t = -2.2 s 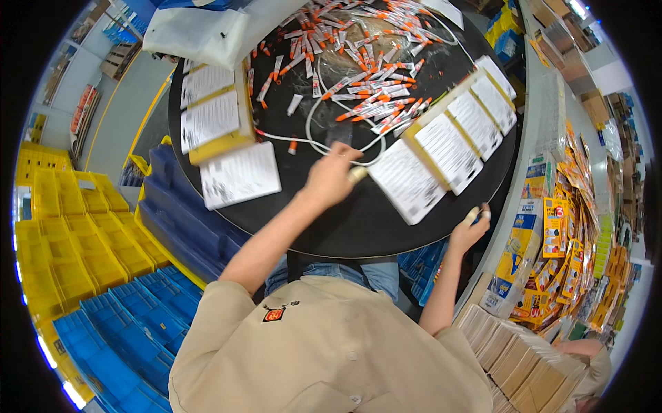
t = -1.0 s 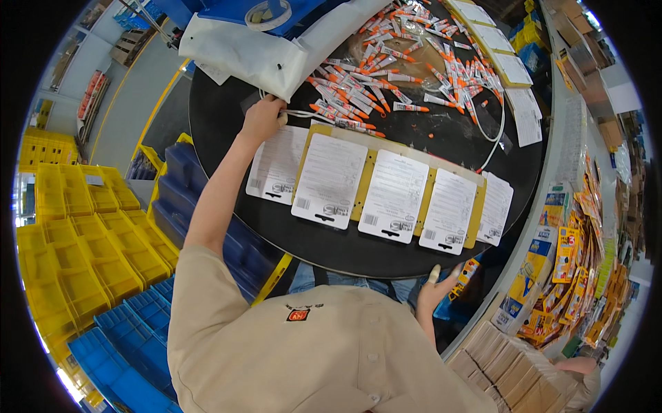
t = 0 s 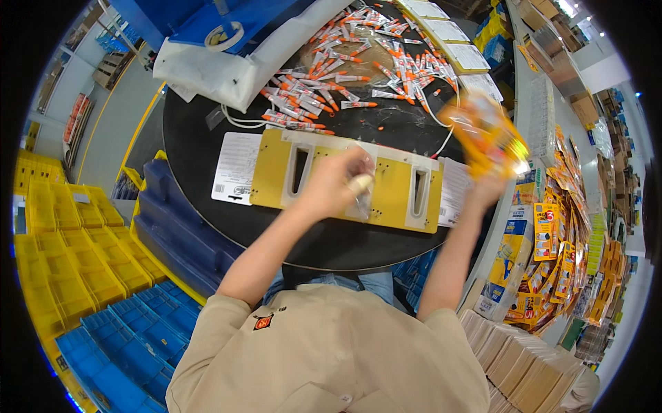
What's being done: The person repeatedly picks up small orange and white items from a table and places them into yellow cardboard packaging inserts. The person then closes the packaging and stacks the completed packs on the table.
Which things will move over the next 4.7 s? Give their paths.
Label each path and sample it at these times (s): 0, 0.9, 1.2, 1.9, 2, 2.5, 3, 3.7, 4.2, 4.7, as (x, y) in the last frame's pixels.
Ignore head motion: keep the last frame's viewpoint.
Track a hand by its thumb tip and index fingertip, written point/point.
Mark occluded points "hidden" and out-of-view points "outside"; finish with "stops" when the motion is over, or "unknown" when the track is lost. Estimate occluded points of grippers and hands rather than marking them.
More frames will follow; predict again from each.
clear plastic blister shells: (360, 191) (358, 186) (339, 181) (292, 166) stops
orange-capped glue tube: hidden (425, 137) (425, 192) (420, 189) (419, 189) (414, 187) (414, 187) (414, 187) hidden hidden
orange-capped glue tube: hidden hidden hidden (357, 95) (369, 132) (356, 176) (356, 176) hidden hidden hidden
orange-capped glue tube: hidden hidden hidden hidden hidden (280, 110) (292, 169) (288, 163) stops
printed backing card: hidden hidden hidden hidden (449, 185) (454, 183) (458, 186) (327, 183) stops
printed backing card: hidden hidden hidden hidden (449, 185) (454, 183) (458, 186) (358, 177) (389, 190) (383, 201)
left hand: (368, 181)/(364, 170) (375, 182)/(366, 175) (363, 173)/(344, 161) (294, 144)/(295, 132) (291, 126)/(294, 116) (277, 113)/(278, 111) (279, 182)/(301, 169) (268, 113)/(261, 111) (228, 157)/(206, 144) (218, 155)/(219, 128)
right hand: (490, 165)/(490, 162) (414, 134)/(424, 119) (416, 177)/(432, 160) (357, 108)/(362, 93) (360, 131)/(366, 113) (438, 172)/(462, 169) (464, 184)/(478, 182) (376, 173)/(390, 166) (388, 176)/(391, 159) (319, 84)/(316, 77)

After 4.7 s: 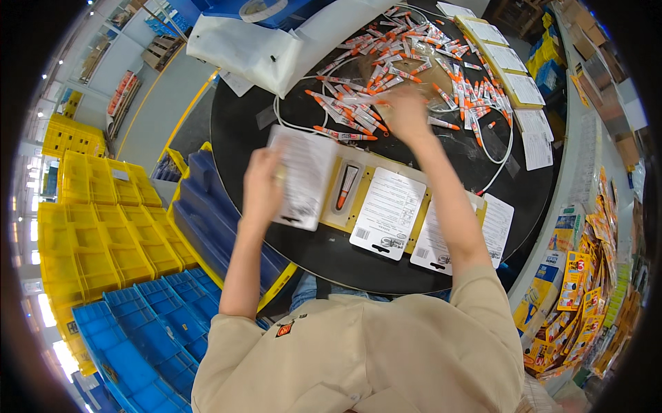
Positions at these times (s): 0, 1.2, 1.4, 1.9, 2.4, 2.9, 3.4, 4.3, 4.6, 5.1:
round black turntable: (385, 134) (404, 154) (403, 150) (394, 155) (397, 149) stops
sealed glue blister pack: hidden (506, 226) (506, 226) (506, 226) (401, 254) (537, 201) hidden hidden hidden hidden
sealed glue blister pack: hidden (477, 248) (477, 248) (477, 248) (396, 254) (537, 199) hidden hidden hidden hidden
sealed glue blister pack: hidden (428, 282) (428, 282) (428, 282) (428, 282) (537, 199) hidden hidden hidden hidden
clear plastic blister shells: hidden hidden hidden hidden (232, 220) (447, 261) (466, 239) (395, 223) (362, 214) (356, 206)
orange-capped glue tube: hidden hidden hidden hidden hidden hidden (520, 135) (468, 239) stops
orange-capped glue tube: hidden hidden hidden hidden hidden hidden hidden hidden (431, 149) (423, 216)
left hand: (280, 171)/(285, 145) (267, 221)/(258, 216) (264, 218)/(258, 213) (256, 217)/(254, 216) (232, 214)/(214, 201) (449, 258)/(455, 241) (471, 246)/(463, 225) (417, 222)/(398, 202) (377, 202)/(366, 189) (361, 159)/(343, 147)
right hand: (387, 110)/(385, 102) (522, 268)/(527, 266) (521, 250)/(521, 257) (454, 285)/(459, 288) (416, 262)/(413, 244) (530, 222)/(530, 222) (520, 139)/(526, 133) (468, 207)/(474, 204) (421, 153)/(429, 147) (415, 208)/(429, 196)

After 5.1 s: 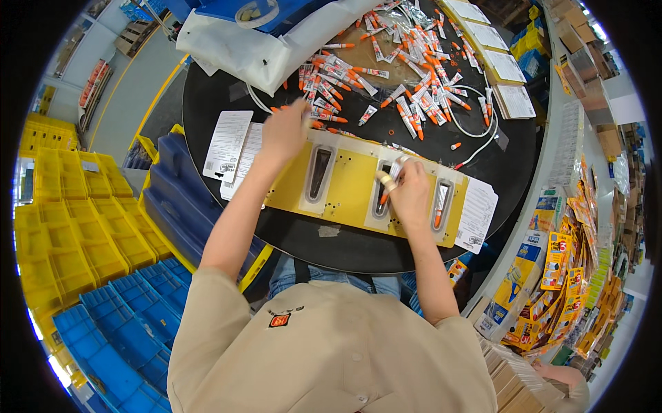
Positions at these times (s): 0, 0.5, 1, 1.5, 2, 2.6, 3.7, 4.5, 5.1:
orange-capped glue tube: hidden (303, 82) (317, 172) (318, 169) hidden hidden hidden hidden hidden
printed backing card: (477, 215) (474, 214) (479, 212) (369, 196) (361, 197) (361, 197) hidden hidden hidden
printed backing card: (477, 215) (473, 214) (479, 212) (396, 197) (420, 214) (418, 209) (418, 209) hidden hidden
printed backing card: (228, 145) (228, 145) (228, 145) (226, 138) (286, 174) (295, 176) hidden hidden hidden
sealed glue blister pack: hidden hidden hidden hidden hidden hidden (492, 176) (359, 199) (572, 211)
sealed glue blister pack: hidden hidden hidden hidden hidden hidden (452, 184) (385, 179) (573, 212)
sealed glue blister pack: hidden hidden hidden hidden hidden hidden (401, 200) (401, 200) (572, 210)
clear plastic blister shells: hidden hidden hidden hidden hidden hidden hidden (217, 170) (429, 220)
left hand: (322, 124)/(304, 112) (302, 86)/(299, 82) (315, 159)/(332, 149) (240, 151)/(228, 145) (299, 190)/(301, 160) (310, 182)/(318, 152) (318, 220)/(321, 218) (207, 139)/(214, 138) (432, 222)/(438, 207)
right hand: (382, 174)/(397, 161) (481, 206)/(500, 207) (488, 204)/(502, 204) (418, 184)/(428, 181) (435, 203)/(446, 186) (511, 193)/(512, 207) (483, 225)/(487, 232) (385, 233)/(383, 213) (568, 232)/(562, 229)

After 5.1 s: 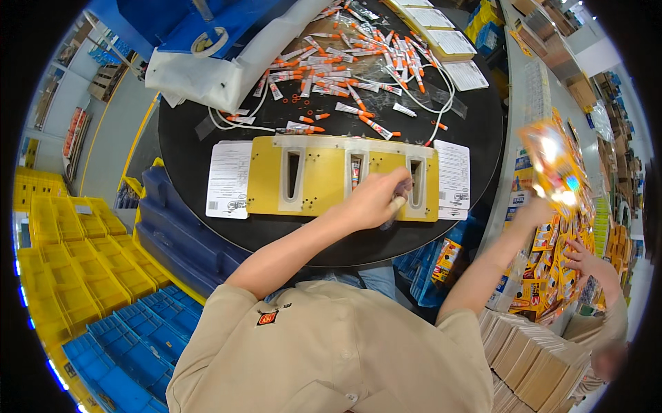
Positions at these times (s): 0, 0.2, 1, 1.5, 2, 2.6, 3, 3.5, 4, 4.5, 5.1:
sealed glue blister pack: (551, 163) (594, 236) hidden hidden hidden hidden hidden hidden hidden hidden hidden
sealed glue blister pack: (551, 163) (594, 235) hidden hidden hidden hidden hidden hidden hidden hidden hidden
sealed glue blister pack: (551, 163) (593, 236) hidden hidden hidden hidden hidden hidden hidden hidden hidden
clear plastic blister shells: (397, 198) (416, 185) (358, 180) (340, 181) (293, 176) (292, 176) (292, 176) (292, 176) hidden hidden hidden
orange-capped glue tube: hidden hidden (423, 156) (420, 168) (416, 180) (416, 180) (416, 180) (416, 180) hidden hidden hidden
orange-capped glue tube: hidden hidden hidden (372, 112) (356, 180) (356, 180) (356, 180) (356, 180) hidden hidden hidden
orange-capped glue tube: hidden hidden hidden hidden (353, 110) (356, 115) (293, 179) (301, 173) hidden hidden hidden
printed backing card: hidden hidden hidden hidden (453, 178) (453, 178) (455, 180) (467, 174) (339, 192) stops
printed backing card: hidden hidden hidden hidden (453, 178) (453, 178) (455, 180) (483, 161) (386, 177) (400, 190) (400, 190)
printed backing card: hidden hidden hidden hidden (228, 176) (228, 176) (228, 176) (234, 179) (274, 183) (277, 183) (197, 129)
left hand: (403, 200)/(405, 185) (420, 195)/(416, 179) (380, 179)/(369, 170) (365, 174)/(340, 161) (302, 169)/(280, 160) (353, 113)/(357, 108) (286, 182)/(301, 175) (232, 175)/(214, 169) (254, 172)/(249, 156) (296, 193)/(301, 160) (307, 178)/(309, 177)
right hand: (552, 184)/(545, 184) (580, 210)/(579, 207) (419, 157)/(424, 138) (370, 118)/(378, 112) (382, 189)/(375, 171) (368, 185)/(390, 144) (456, 175)/(480, 172) (485, 170)/(497, 174) (404, 183)/(415, 166) (479, 173)/(483, 176) (384, 251)/(378, 259)

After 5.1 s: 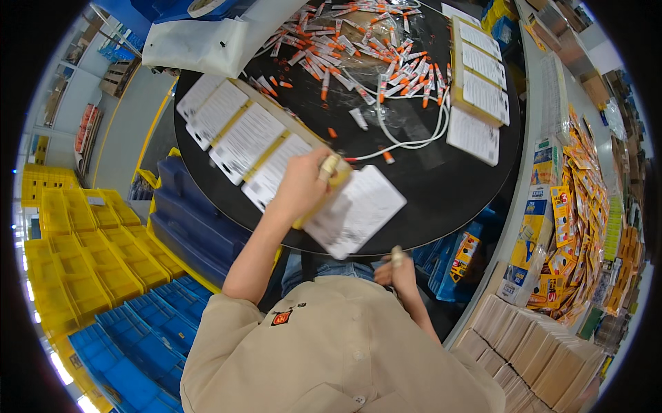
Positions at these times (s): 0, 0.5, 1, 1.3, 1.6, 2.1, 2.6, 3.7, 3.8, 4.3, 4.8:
sealed glue blister pack: (478, 39) (478, 39) (478, 39) (356, 173) (272, 161) hidden hidden hidden hidden hidden hidden
sealed glue blister pack: (482, 65) (482, 65) (482, 65) (364, 168) (271, 161) hidden hidden hidden hidden hidden hidden
sealed glue blister pack: (485, 97) (485, 97) (485, 97) (485, 97) (272, 161) hidden hidden hidden hidden hidden hidden
clear plastic blister shells: hidden hidden (225, 176) (227, 176) (326, 190) (433, 176) (431, 176) (383, 167) (382, 168) (374, 163) (374, 160)
orange-capped glue tube: hidden hidden hidden hidden hidden hidden (454, 102) (435, 174) stops
orange-capped glue tube: hidden hidden hidden hidden hidden hidden hidden (423, 102) (430, 121) (442, 163) (446, 169)
left hand: (331, 165)/(332, 164) (318, 207)/(317, 206) (223, 147)/(227, 144) (209, 149)/(217, 146) (320, 173)/(322, 157) (437, 179)/(434, 170) (438, 169)/(421, 154) (402, 155)/(385, 136) (400, 154)/(382, 135) (385, 148)/(381, 146) (377, 148)/(375, 142)
right hand: (404, 242)/(398, 251) (486, 190)/(488, 194) (429, 216)/(455, 205) (374, 207)/(365, 191) (316, 189)/(308, 177) (550, 143)/(550, 139) (443, 112)/(445, 103) (419, 93)/(426, 79) (425, 113)/(434, 97) (446, 156)/(457, 145) (453, 160)/(464, 148)

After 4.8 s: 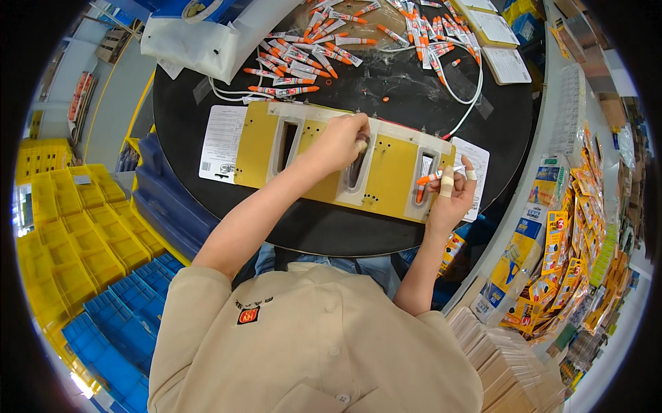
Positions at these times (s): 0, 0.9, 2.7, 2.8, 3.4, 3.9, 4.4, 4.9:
clear plastic blister shells: (357, 155) (290, 153) (286, 146) hidden hidden hidden hidden hidden
printed backing card: hidden (462, 181) (405, 183) (400, 182) (410, 188) stops
printed backing card: (221, 142) (221, 142) (195, 131) (250, 147) (270, 151) (279, 143) stops
left hand: (362, 142)/(360, 135) (309, 130)/(305, 110) (183, 142)/(174, 119) (228, 157)/(229, 126) (298, 142)/(291, 112) (341, 118)/(332, 71) outside/(567, 412) outside/(549, 408)
right hand: (446, 169)/(461, 156) (340, 159)/(362, 130) (417, 193)/(427, 171) (393, 175)/(404, 151) (470, 136)/(476, 131) (474, 270)/(503, 260) outside outside

